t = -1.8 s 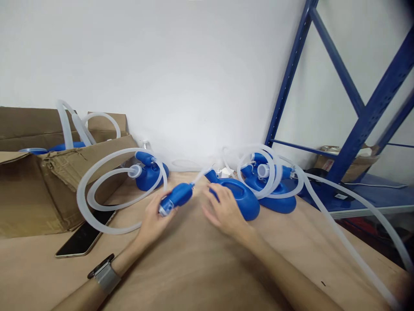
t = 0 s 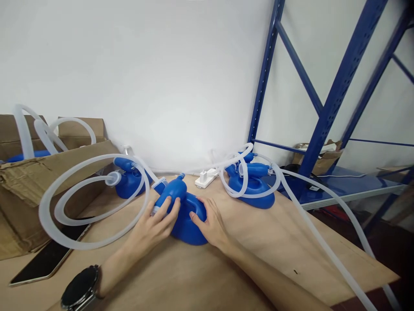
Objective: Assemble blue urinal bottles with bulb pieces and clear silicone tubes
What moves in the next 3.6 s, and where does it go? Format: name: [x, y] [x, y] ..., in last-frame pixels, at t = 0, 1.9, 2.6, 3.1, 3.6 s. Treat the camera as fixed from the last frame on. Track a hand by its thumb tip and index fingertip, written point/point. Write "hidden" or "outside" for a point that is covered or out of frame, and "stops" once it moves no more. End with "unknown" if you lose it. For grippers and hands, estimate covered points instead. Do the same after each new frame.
blue bulb piece with tube: [172, 194] [173, 165] stops
blue urinal bottle: [189, 219] [182, 189] [184, 191] [182, 190] [184, 186]
blue urinal bottle: [131, 184] [131, 184] [131, 184] [131, 177] [137, 202]
blue bulb piece: [124, 163] [124, 163] [124, 163] [123, 163] [132, 177]
coiled clear silicone tube: [91, 200] [91, 200] [91, 200] [90, 202] [110, 233]
right hand: [192, 212]/[194, 199] [195, 207]/[188, 202] [196, 212]/[186, 208] [195, 210]/[184, 203] [183, 204]/[181, 191]

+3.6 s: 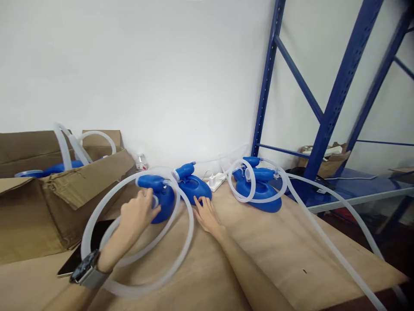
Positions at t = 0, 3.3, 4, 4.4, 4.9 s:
blue urinal bottle: [195, 190] [186, 192] stops
blue urinal bottle: [162, 205] [206, 226] stops
blue bulb piece: [151, 182] [190, 191] stops
coiled clear silicone tube: [137, 232] hidden [161, 245] [161, 243] [159, 247]
right hand: [195, 207]/[192, 195] [201, 204]/[205, 202] [202, 203]/[206, 203] stops

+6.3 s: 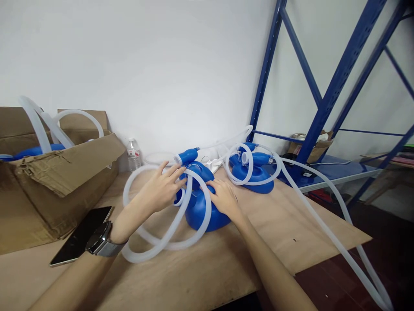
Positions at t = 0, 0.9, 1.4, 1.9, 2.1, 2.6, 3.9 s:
blue urinal bottle: [207, 212] [202, 219] [202, 220] [202, 220] [202, 220] [201, 220] [199, 211]
blue bulb piece: [184, 175] [180, 186] [180, 185] [181, 184] [183, 183] [181, 186] [167, 177]
coiled clear silicone tube: [165, 214] [168, 246] [167, 240] [166, 238] [166, 235] [147, 247] [153, 249]
left hand: [177, 185]/[187, 180] [185, 197]/[185, 204] [182, 195]/[183, 200] [182, 199]/[181, 203] [181, 201]/[183, 205] [158, 184]/[157, 187] unknown
right hand: [203, 187]/[203, 186] [195, 192]/[198, 196] [195, 192]/[200, 198] [195, 192]/[200, 197] [195, 192]/[200, 197] [195, 191]/[198, 194] [172, 185]/[169, 177]

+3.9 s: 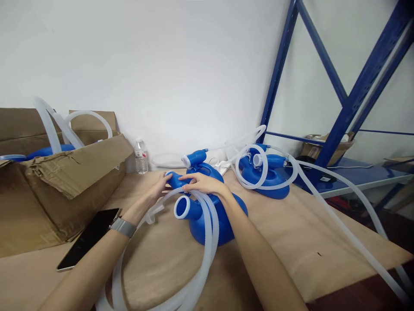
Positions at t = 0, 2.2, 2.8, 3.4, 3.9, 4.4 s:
blue bulb piece: [176, 180] [170, 179] [177, 171] [177, 170] [188, 162] [184, 168]
coiled clear silicone tube: [162, 257] [164, 258] [170, 260] [170, 261] [163, 258] [167, 262]
translucent white ring cap: hidden [151, 176] [148, 177] [152, 182] [156, 186] [157, 180]
right hand: [181, 188]/[178, 179] [187, 185]/[176, 170] [192, 176]/[186, 165] [192, 176]/[187, 165] [203, 172]/[199, 167] [199, 175]/[192, 163]

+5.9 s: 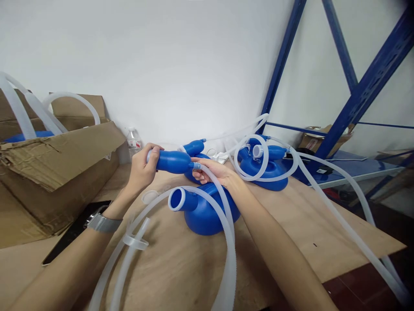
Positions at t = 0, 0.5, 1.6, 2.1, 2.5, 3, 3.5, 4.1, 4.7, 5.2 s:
blue bulb piece: [174, 162] [178, 160] [182, 163] [175, 160] [178, 165] [182, 165] [188, 158] [186, 168] [188, 167] [187, 159]
coiled clear silicone tube: [166, 251] [166, 250] [168, 249] [174, 245] [181, 243] [188, 244] [192, 239] [195, 244] stops
translucent white ring cap: [151, 157] [156, 155] [162, 157] [156, 158] [160, 160] [166, 163] [176, 157] [176, 171] [151, 195] [155, 196]
left hand: [157, 147]/[164, 153] [163, 147]/[167, 153] [169, 150]/[171, 156] [161, 144]/[164, 156] [162, 145]/[168, 155] [163, 149]/[169, 161] [181, 156]/[173, 164] [181, 175]/[169, 180] [159, 195]/[157, 191] [188, 172]/[183, 157]
right hand: [192, 162]/[189, 162] [196, 160]/[191, 152] [199, 160]/[200, 156] [204, 157]/[199, 157] [175, 184]/[174, 156] [185, 177]/[177, 154] [192, 167]/[186, 148] [191, 171]/[184, 161] [189, 175]/[186, 160] [186, 168]/[185, 149]

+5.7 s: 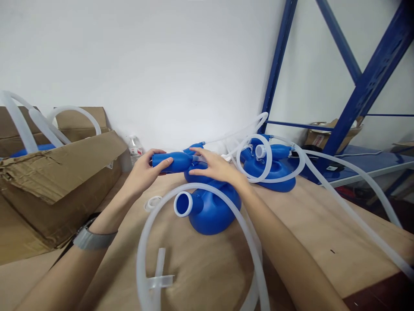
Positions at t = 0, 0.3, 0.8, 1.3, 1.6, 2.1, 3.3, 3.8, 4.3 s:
blue bulb piece: [173, 162] [174, 165] [173, 166] [173, 167] [173, 167] [179, 176] stops
left hand: [173, 158]/[168, 154] [174, 158]/[169, 156] [174, 158]/[168, 158] [175, 159]/[168, 158] [176, 160]/[167, 156] [185, 183]/[187, 166] [189, 186]/[182, 170] [183, 186]/[181, 170] [185, 184]/[180, 174]
right hand: [190, 172]/[187, 150] [193, 165]/[190, 163] [188, 167]/[202, 173] [188, 167]/[203, 174] [188, 168]/[204, 175] [185, 176]/[203, 180] [184, 180]/[190, 179] [180, 181]/[191, 177] [181, 179]/[197, 177]

